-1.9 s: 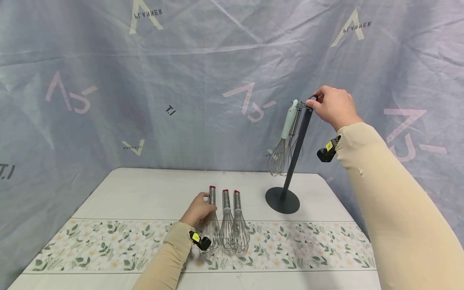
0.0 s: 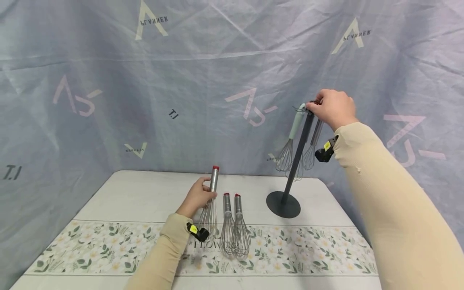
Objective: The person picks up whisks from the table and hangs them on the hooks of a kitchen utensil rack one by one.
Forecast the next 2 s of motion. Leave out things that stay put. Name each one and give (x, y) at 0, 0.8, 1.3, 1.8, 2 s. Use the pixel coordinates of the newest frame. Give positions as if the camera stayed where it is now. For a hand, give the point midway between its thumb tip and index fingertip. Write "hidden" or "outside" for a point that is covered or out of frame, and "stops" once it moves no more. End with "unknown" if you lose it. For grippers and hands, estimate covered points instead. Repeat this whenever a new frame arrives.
steel whisk with red cap: (210, 201) (225, 168) (244, 153) (256, 146) (261, 145)
left hand: (215, 186) (233, 153) (251, 138) (264, 131) (269, 128)

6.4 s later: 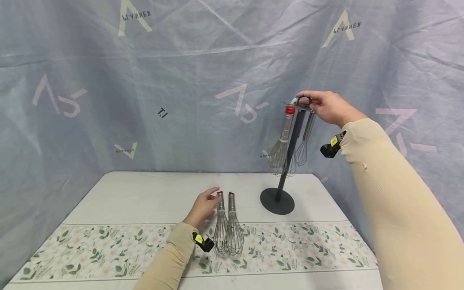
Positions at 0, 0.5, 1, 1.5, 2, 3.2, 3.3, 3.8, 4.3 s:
steel whisk with red cap: (222, 222) (222, 222) (221, 223) (221, 222) (221, 222) (217, 215) (216, 215) (215, 209) (219, 193)
left hand: (221, 194) (222, 202) (223, 204) (223, 204) (224, 203) (218, 198) (217, 197) (216, 191) (220, 173)

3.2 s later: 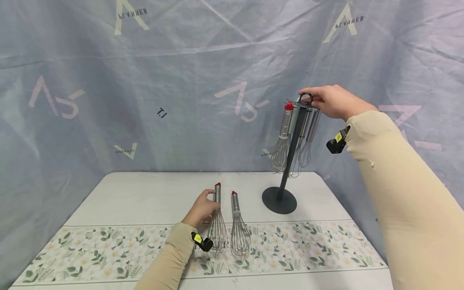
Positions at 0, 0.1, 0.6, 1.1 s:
steel whisk with red cap: (218, 217) (217, 216) (216, 210) (219, 194)
left hand: (219, 198) (218, 198) (217, 191) (221, 174)

